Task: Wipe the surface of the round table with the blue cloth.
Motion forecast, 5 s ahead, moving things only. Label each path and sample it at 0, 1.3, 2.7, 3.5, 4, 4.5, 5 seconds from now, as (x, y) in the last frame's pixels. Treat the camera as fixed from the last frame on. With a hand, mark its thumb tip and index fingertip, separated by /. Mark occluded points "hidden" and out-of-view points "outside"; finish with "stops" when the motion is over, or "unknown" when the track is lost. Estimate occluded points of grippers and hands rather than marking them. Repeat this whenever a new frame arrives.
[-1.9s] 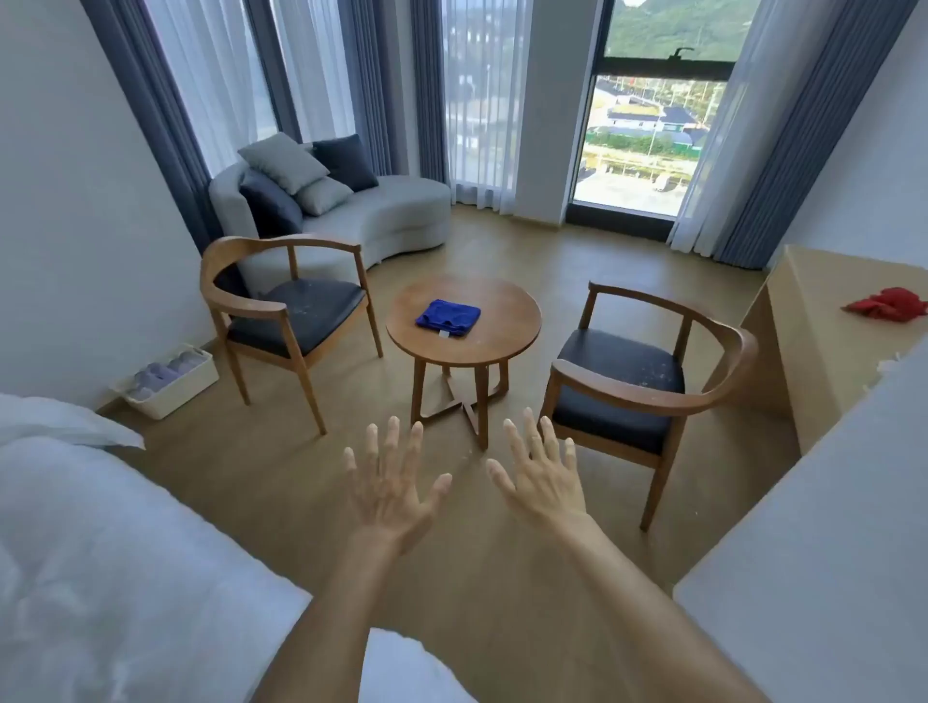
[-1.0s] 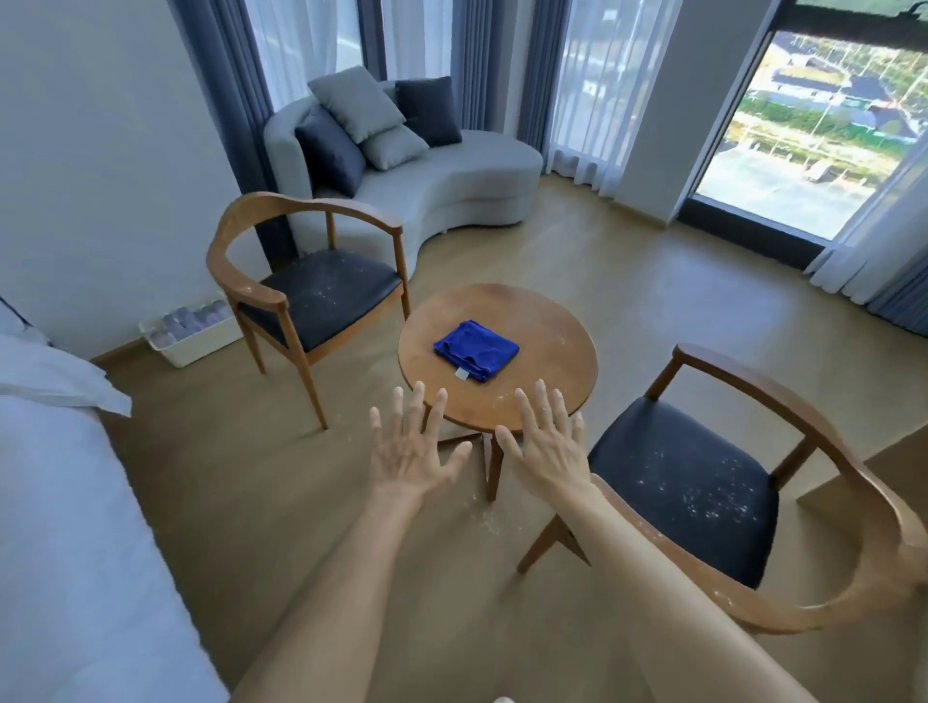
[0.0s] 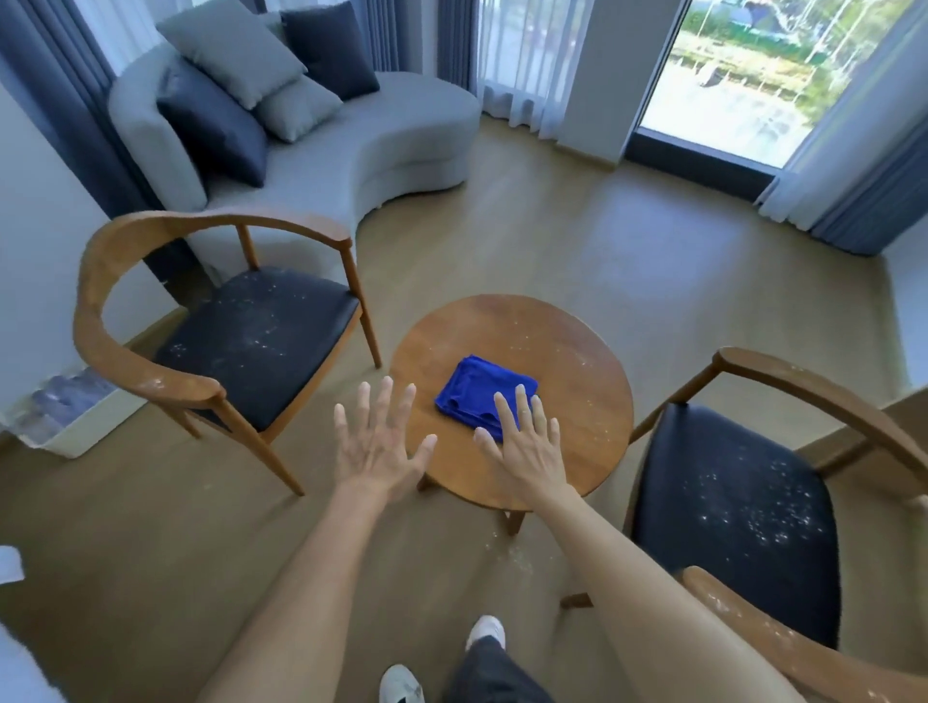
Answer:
blue cloth: (486, 396) (488, 394) (500, 397) (607, 458) (530, 393) (590, 427) (613, 455)
left hand: (432, 429)/(408, 376) (475, 371)/(488, 350) (452, 367)/(454, 368) (481, 406)/(486, 379) (476, 414)/(485, 379) stops
right hand: (482, 426)/(503, 389) (512, 394)/(521, 372) (480, 392)/(502, 379) (595, 440)/(627, 442) (515, 395)/(528, 373) (579, 419)/(602, 408) (597, 444)/(625, 433)

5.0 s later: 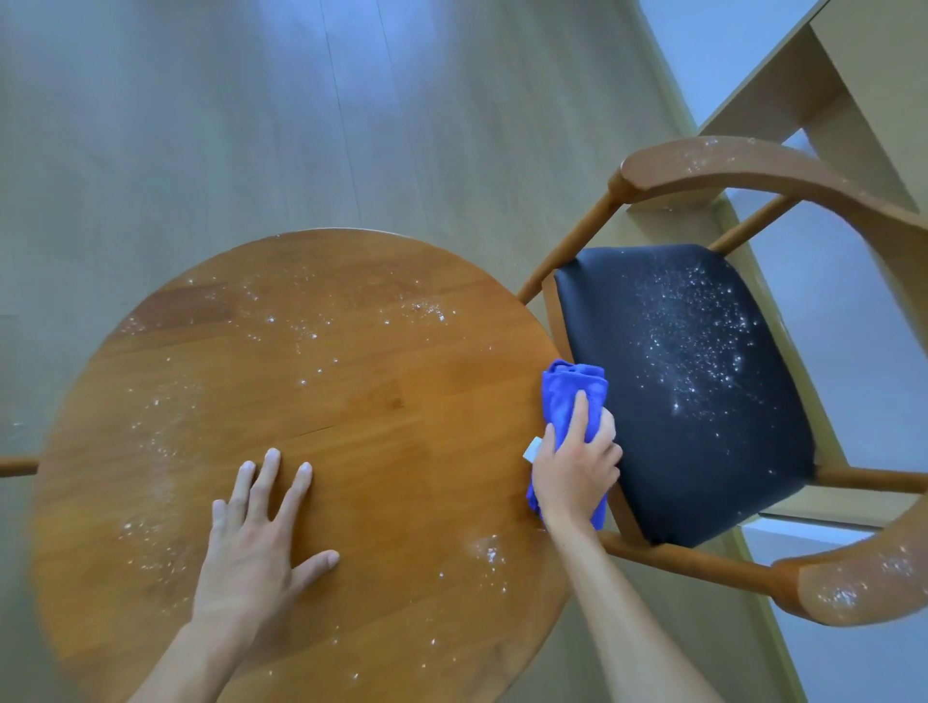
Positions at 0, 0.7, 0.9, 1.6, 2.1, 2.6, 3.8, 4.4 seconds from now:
blue cloth: (571, 442) (558, 415) (437, 434) (411, 551) (535, 564) (516, 516) (369, 648) (319, 640)
left hand: (332, 565)/(299, 475) (332, 568)/(299, 474) (329, 574)/(298, 478) (337, 548)/(296, 459) (339, 546)/(296, 459) (297, 533)/(299, 460) (394, 663)/(403, 578) (363, 640)/(355, 561)
right hand: (538, 438)/(570, 400) (530, 410)/(558, 376) (409, 440)/(426, 390) (376, 568)/(393, 506) (510, 543)/(547, 515) (495, 518)/(510, 471) (478, 529)/(484, 485) (406, 537)/(408, 491)

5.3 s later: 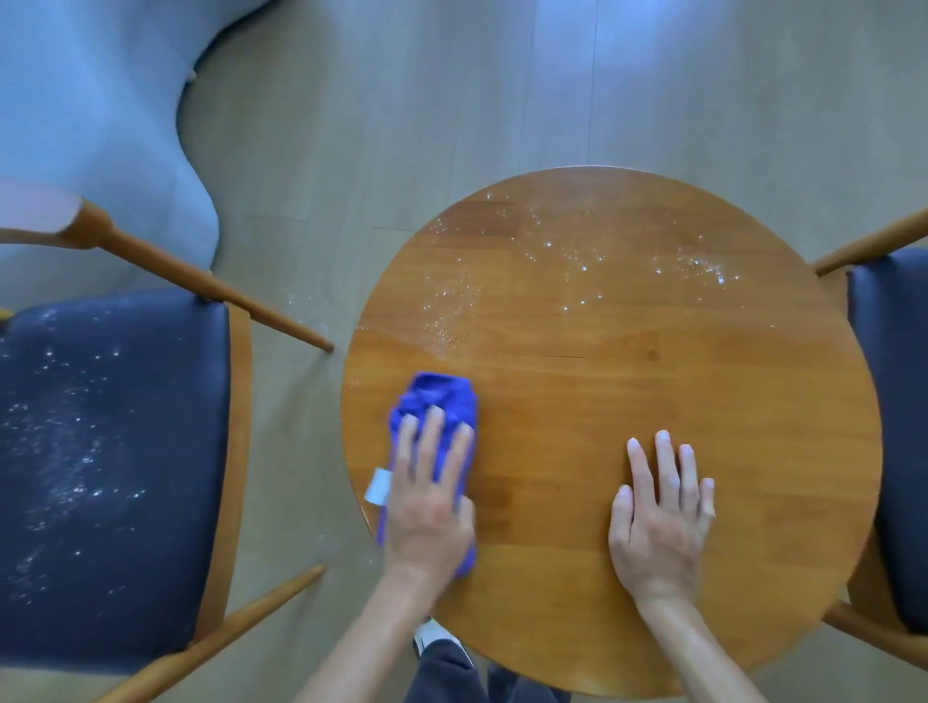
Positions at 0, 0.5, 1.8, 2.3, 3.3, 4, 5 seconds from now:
blue cloth: (429, 473) (379, 406) (422, 407) (415, 384) (539, 438) (644, 324) (857, 404)
left hand: (446, 494)/(457, 427) (382, 421)/(406, 368) (440, 421)/(445, 363) (423, 398)/(447, 348) (428, 407)/(417, 361) (427, 388)/(411, 343) (434, 380)/(412, 342)
right hand: (633, 485)/(641, 443) (631, 487)/(640, 445) (632, 488)/(641, 444) (631, 487)/(639, 443) (543, 443)/(575, 390) (623, 325)/(618, 282) (826, 394)/(849, 352)

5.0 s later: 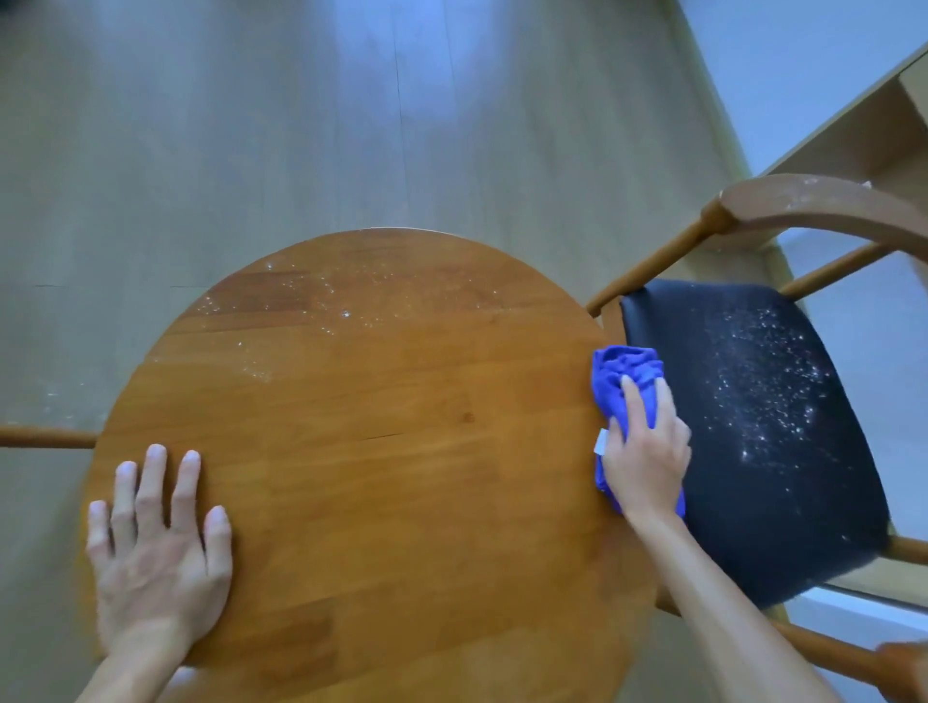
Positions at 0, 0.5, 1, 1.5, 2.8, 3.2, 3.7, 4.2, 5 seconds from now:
blue cloth: (635, 431) (386, 477) (357, 529) (295, 432) (605, 432) (526, 355) (560, 375) (278, 311) (539, 357)
left hand: (216, 506)/(184, 458) (213, 512)/(183, 460) (209, 520)/(192, 473) (227, 509)/(196, 469) (256, 501)/(204, 456) (254, 501)/(203, 455) (252, 496)/(205, 457) (241, 485)/(206, 453) (250, 502)/(200, 446)
right hand: (613, 426)/(622, 385) (358, 502)/(340, 445) (333, 568)/(305, 518) (291, 448)/(243, 430) (585, 444)/(583, 402) (492, 361)/(512, 318) (539, 378)/(547, 340) (244, 336)/(235, 282) (514, 357)/(544, 328)

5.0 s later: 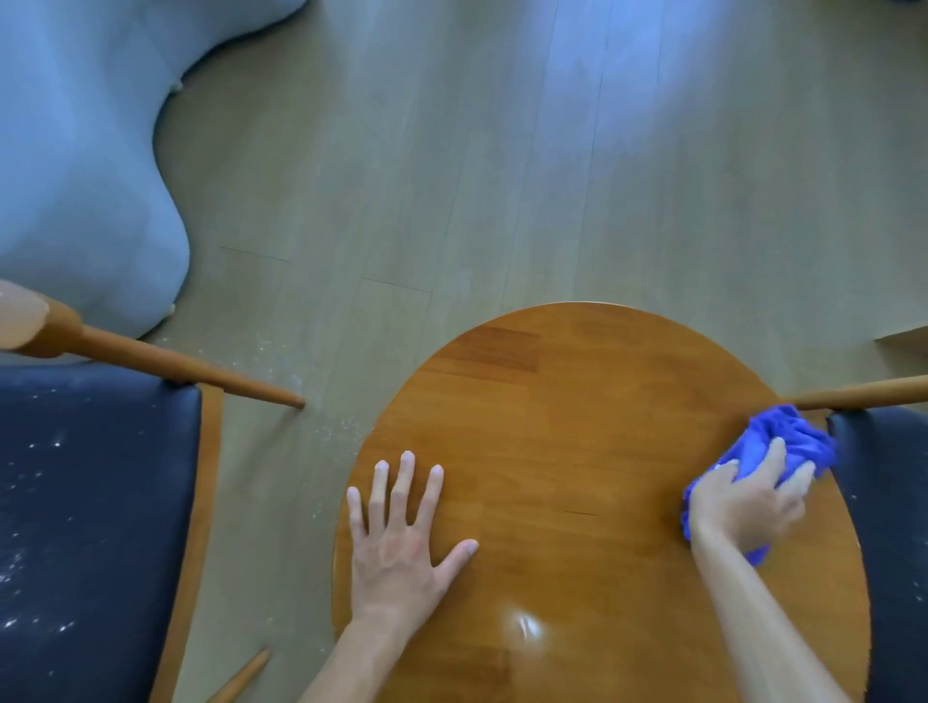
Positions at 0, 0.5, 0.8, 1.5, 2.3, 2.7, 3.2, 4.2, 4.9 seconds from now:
blue cloth: (755, 478) (492, 476) (527, 485) (358, 518) (541, 571) outside outside (622, 660) (804, 498)
left hand: (469, 540)/(430, 471) (505, 475)/(469, 422) (582, 535)/(568, 465) (374, 533)/(380, 479) (411, 572)/(422, 524) (446, 588)/(436, 531) (493, 664)/(469, 587) (506, 668)/(467, 585) (548, 594)/(509, 494)
right hand: (727, 470)/(768, 448) (575, 494)/(568, 451) (632, 523)/(637, 482) (626, 520)/(637, 480) (498, 543)/(542, 512) outside outside/(716, 699) (581, 667)/(597, 613) (783, 480)/(837, 455)

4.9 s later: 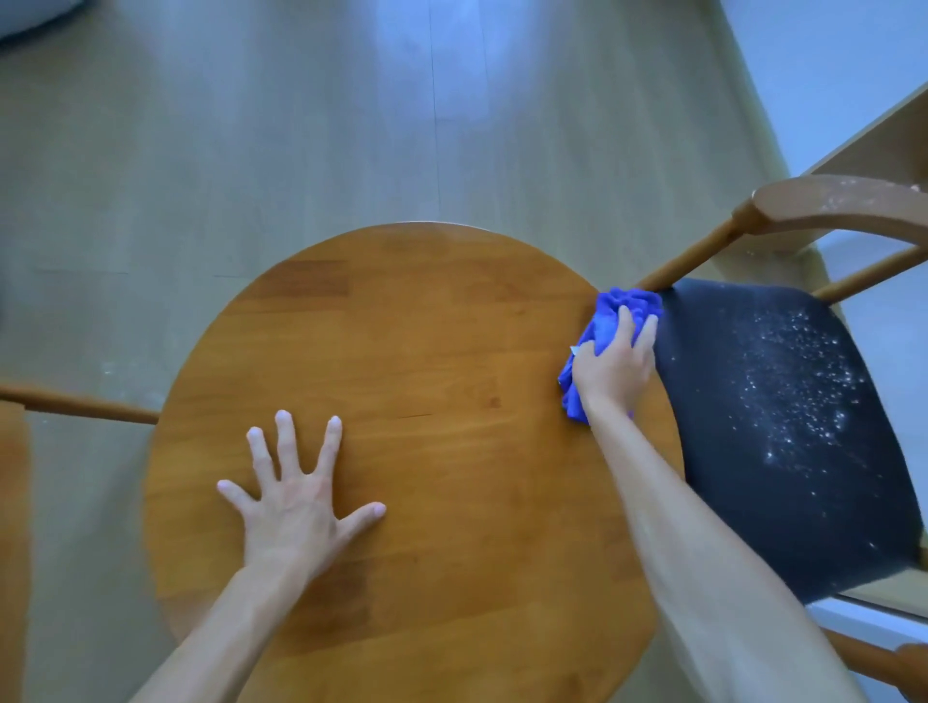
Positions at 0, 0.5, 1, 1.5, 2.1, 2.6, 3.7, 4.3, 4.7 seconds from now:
blue cloth: (609, 355) (545, 483) (463, 278) (562, 394) (406, 435) (406, 369) (388, 354) (345, 492) (196, 492)
left hand: (387, 498)/(330, 411) (390, 497)/(332, 409) (387, 516)/(326, 428) (387, 491)/(328, 403) (356, 512)/(309, 442) (293, 495)/(247, 428) (406, 366)/(415, 315) (397, 481)/(379, 431) (222, 482)/(209, 428)
right hand: (589, 344)/(626, 311) (553, 503)/(532, 455) (436, 277)/(459, 238) (547, 399)/(551, 354) (410, 463)/(391, 419) (382, 381)/(407, 338) (488, 437)/(497, 398) stops

